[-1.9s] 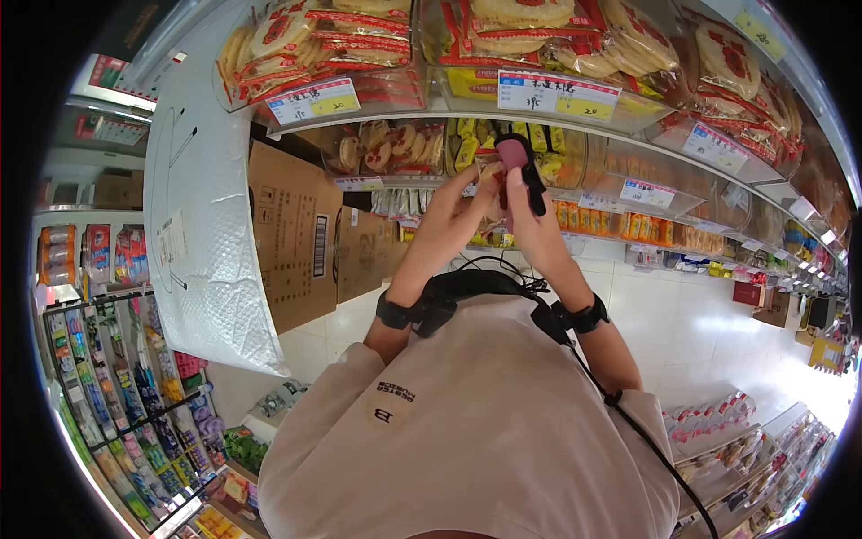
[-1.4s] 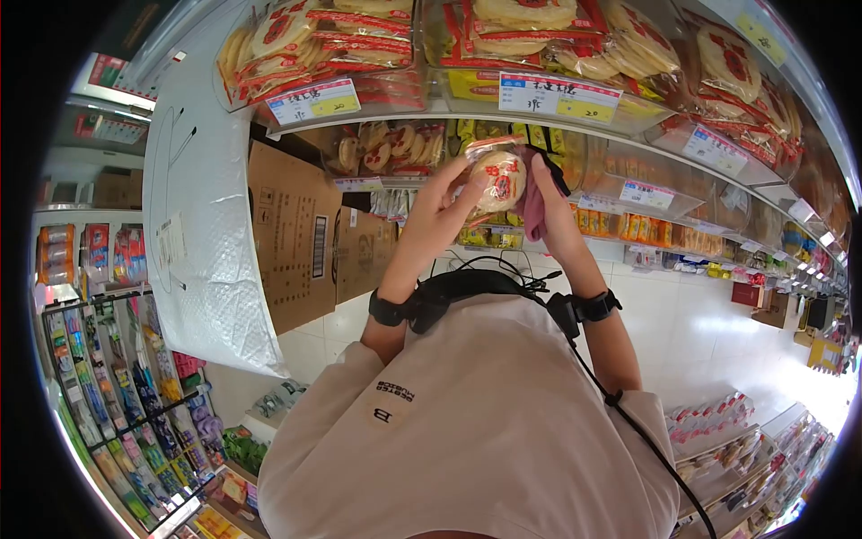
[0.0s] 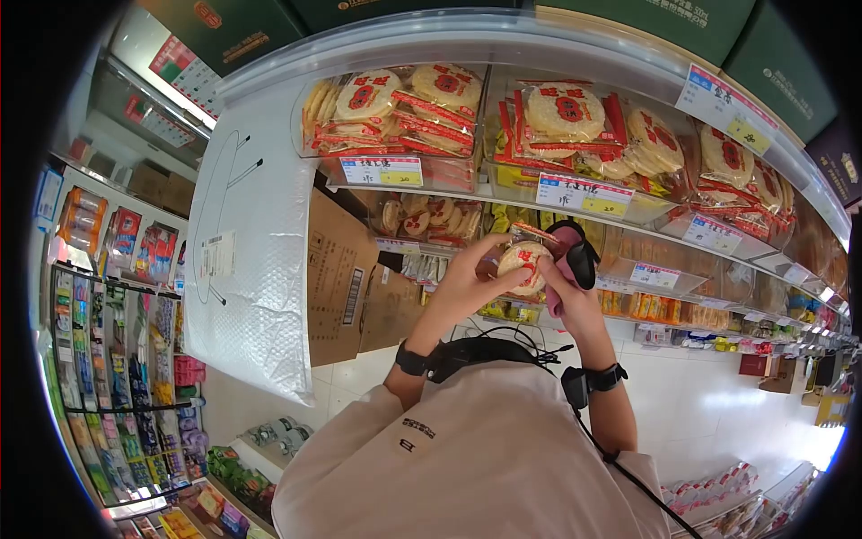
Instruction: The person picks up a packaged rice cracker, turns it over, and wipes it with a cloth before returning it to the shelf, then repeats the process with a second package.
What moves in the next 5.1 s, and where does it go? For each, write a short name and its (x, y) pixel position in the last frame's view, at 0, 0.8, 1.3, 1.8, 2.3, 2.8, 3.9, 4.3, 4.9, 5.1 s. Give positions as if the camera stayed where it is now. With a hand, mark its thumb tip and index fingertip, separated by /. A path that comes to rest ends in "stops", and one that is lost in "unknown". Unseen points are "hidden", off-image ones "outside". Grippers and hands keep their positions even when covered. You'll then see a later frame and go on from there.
pink cleaning cloth: (562, 263) (567, 293) (565, 330) (563, 297) (568, 303) (564, 306) (576, 297) (557, 301) (572, 307) (556, 296)
round rice cracker packet with red print: (525, 265) (528, 283) (547, 269) (490, 128) (490, 116) (497, 98) (504, 114) stops
round rice cracker packet with red print: hidden hidden hidden hidden hidden hidden hidden hidden (459, 214) (469, 233)
left hand: (523, 275)/(516, 247) (528, 298)/(522, 262) (526, 303)/(511, 230) (496, 183)/(478, 136) (506, 154)/(484, 112) (513, 121)/(507, 90) (374, 212)/(394, 222) (459, 215)/(450, 210) (456, 213)/(452, 216) (455, 227)/(456, 225)
right hand: (545, 259)/(545, 253) (554, 272)/(555, 260) (547, 301)/(550, 291) (553, 292)/(552, 291) (562, 293)/(559, 288) (561, 290)/(558, 293) (580, 283)/(578, 300) (560, 284)/(560, 303) (579, 292)/(575, 318) (567, 279)/(563, 307)

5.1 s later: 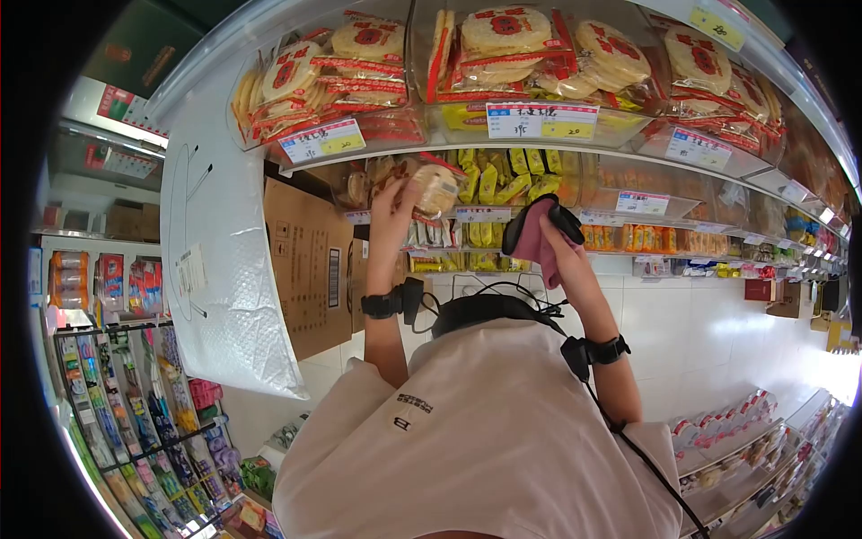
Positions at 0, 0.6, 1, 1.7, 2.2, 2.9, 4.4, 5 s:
pink cleaning cloth: (536, 237) (530, 241) (544, 250) (549, 250) (544, 250) (554, 192) (529, 185) (558, 186)
round rice cracker packet with red print: (432, 187) (500, 217) (506, 215) (509, 204) (501, 204) (498, 205) (520, 233) (523, 198)
left hand: (416, 184)/(418, 182) (493, 219)/(490, 206) (488, 197)/(500, 198) (480, 181)/(494, 190) (460, 177)/(475, 203) (472, 176)/(498, 175) (527, 189)/(541, 216) (505, 188)/(491, 165)
right hand: (545, 217)/(546, 248) (524, 204)/(521, 212) (539, 212)/(534, 219) (544, 207)/(544, 217) (537, 208)/(535, 210) (534, 223)/(551, 197) (537, 200)/(529, 181) (530, 215)/(537, 195)

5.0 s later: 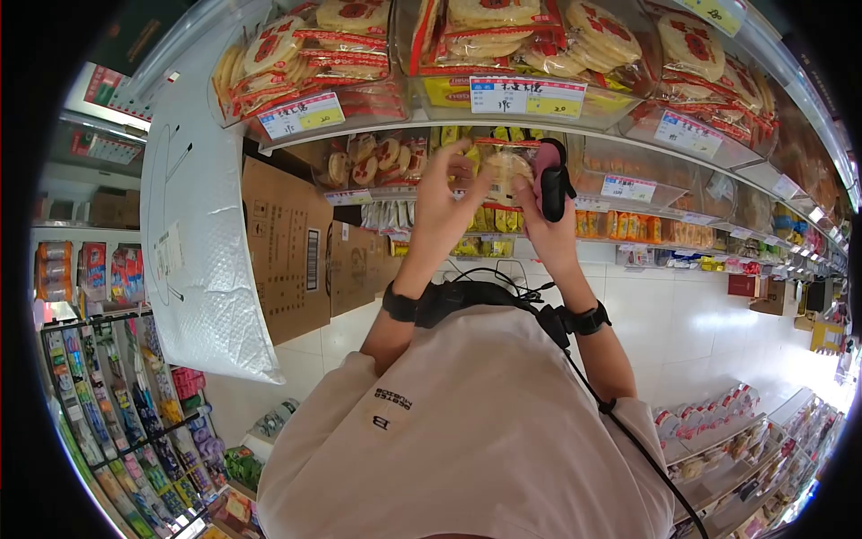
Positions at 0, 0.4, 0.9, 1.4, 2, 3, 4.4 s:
pink cleaning cloth: (543, 167) (516, 162) (516, 164) (522, 195) (558, 178) (576, 206) (571, 214)
round rice cracker packet with red print: (506, 178) (494, 197) (497, 199) (481, 195) (500, 209) (501, 183) (603, 55)
left hand: (488, 166)/(474, 143) (481, 154)/(502, 164) (492, 169)/(506, 161) (482, 163)/(485, 153) (506, 183)/(502, 160) (497, 201)/(485, 153) (595, 63)/(579, 23)
right hand: (512, 196)/(520, 175) (499, 189)/(507, 155) (502, 192)/(511, 154) (501, 184)/(506, 185) (536, 182)/(536, 186) (575, 188)/(573, 183) (571, 204)/(566, 205)

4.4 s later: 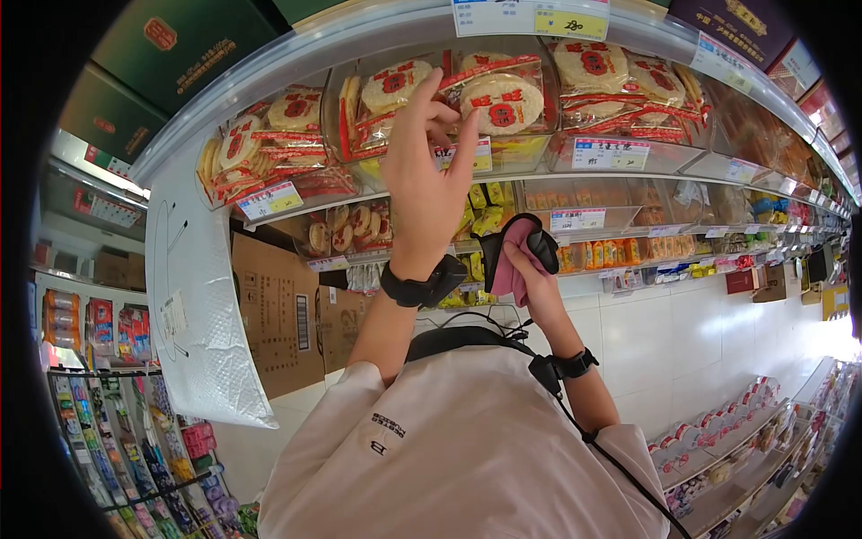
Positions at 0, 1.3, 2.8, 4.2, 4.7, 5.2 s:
pink cleaning cloth: (513, 256) (494, 261) (456, 247) (467, 243) (421, 225) (392, 241)
round rice cracker packet with red print: hidden (336, 221) (429, 252) (431, 287) (412, 262) (392, 253)
left hand: (478, 120)/(452, 90) (350, 225)/(345, 223) (403, 247)/(387, 224) (445, 285)/(436, 247) (379, 222)/(424, 217) (350, 225)/(393, 212)
right hand: (510, 247)/(507, 248) (489, 252)/(489, 246) (447, 238)/(442, 230) (445, 259)/(456, 252) (423, 288)/(412, 243) (395, 301)/(381, 257)

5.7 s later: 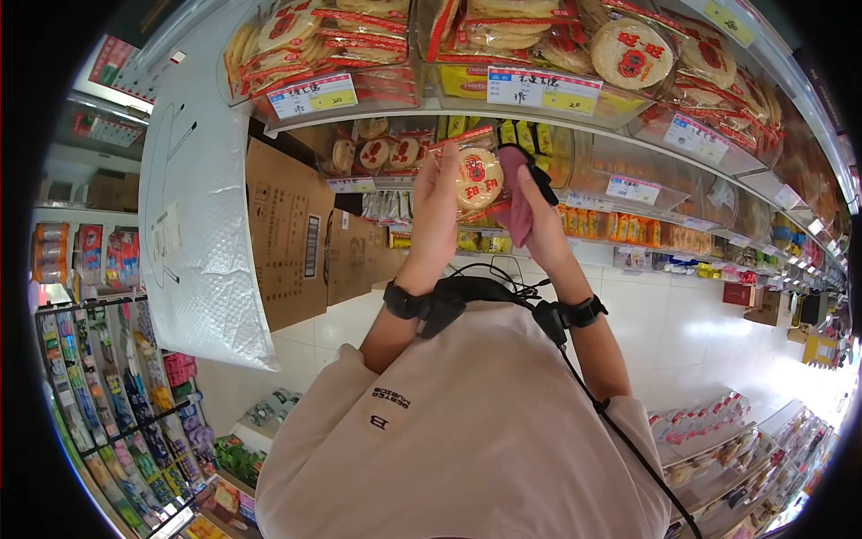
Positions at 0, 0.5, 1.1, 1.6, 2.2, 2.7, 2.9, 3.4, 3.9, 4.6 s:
pink cleaning cloth: (516, 191) (542, 182) (545, 201) (540, 170) (501, 145) (520, 160) (510, 187) (505, 207) (508, 145) (515, 201)
round rice cracker packet with red print: (474, 177) (506, 197) (507, 207) (508, 180) (492, 177) (480, 175) (471, 168) (477, 167) (483, 168) (492, 169)
left hand: (452, 148)/(467, 149) (492, 207)/(492, 181) (485, 190)/(494, 190) (492, 182)/(475, 156) (466, 154)/(494, 150) (448, 154)/(472, 154) (438, 149)/(465, 143) (441, 149)/(474, 144) (453, 150)/(479, 142) (474, 155)/(475, 149)
right hand: (513, 174)/(504, 175) (534, 171)/(537, 184) (545, 167)/(542, 179) (528, 177)/(529, 187) (483, 190)/(490, 145) (510, 170)/(498, 179) (496, 176)/(493, 184) (499, 182)/(497, 177) (478, 205)/(487, 151) (497, 191)/(505, 205)

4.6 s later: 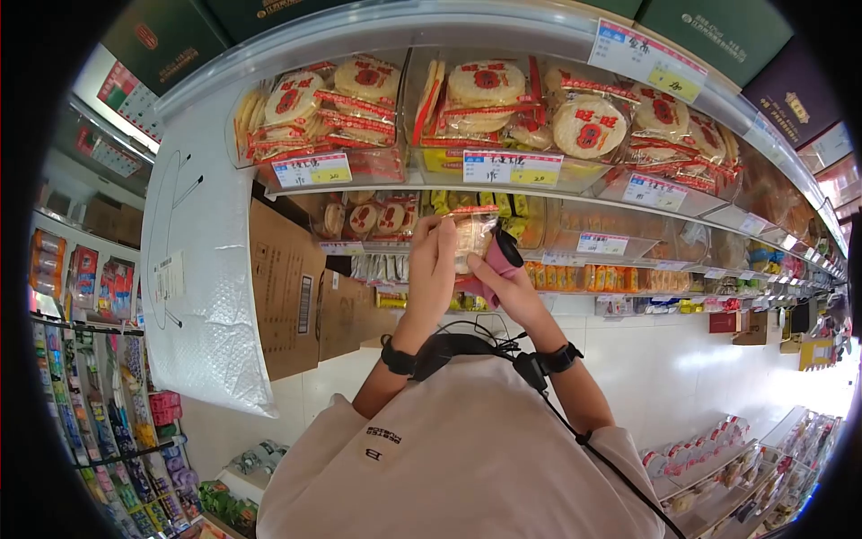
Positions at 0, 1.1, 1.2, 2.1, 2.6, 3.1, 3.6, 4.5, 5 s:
pink cleaning cloth: (490, 265) (541, 266) (540, 267) (508, 282) (510, 284) stops
round rice cracker packet with red print: (469, 239) (489, 246) (492, 249) (240, 161) (276, 123) (283, 93) stops
left hand: (453, 227)/(454, 220) (500, 272)/(494, 242) (498, 280)/(494, 246) (239, 195)/(205, 189) (259, 155)/(241, 145) (280, 119)/(256, 103) (258, 139)/(247, 129) (352, 207)/(330, 196) (336, 206)/(331, 200)
right hand: (474, 258)/(481, 270) (511, 259)/(514, 241) (510, 266)/(513, 249) (508, 265)/(506, 286) (509, 271)/(502, 268) (516, 269)/(513, 286) (520, 266)/(516, 288) (510, 269)/(508, 284) (517, 271)/(509, 283)

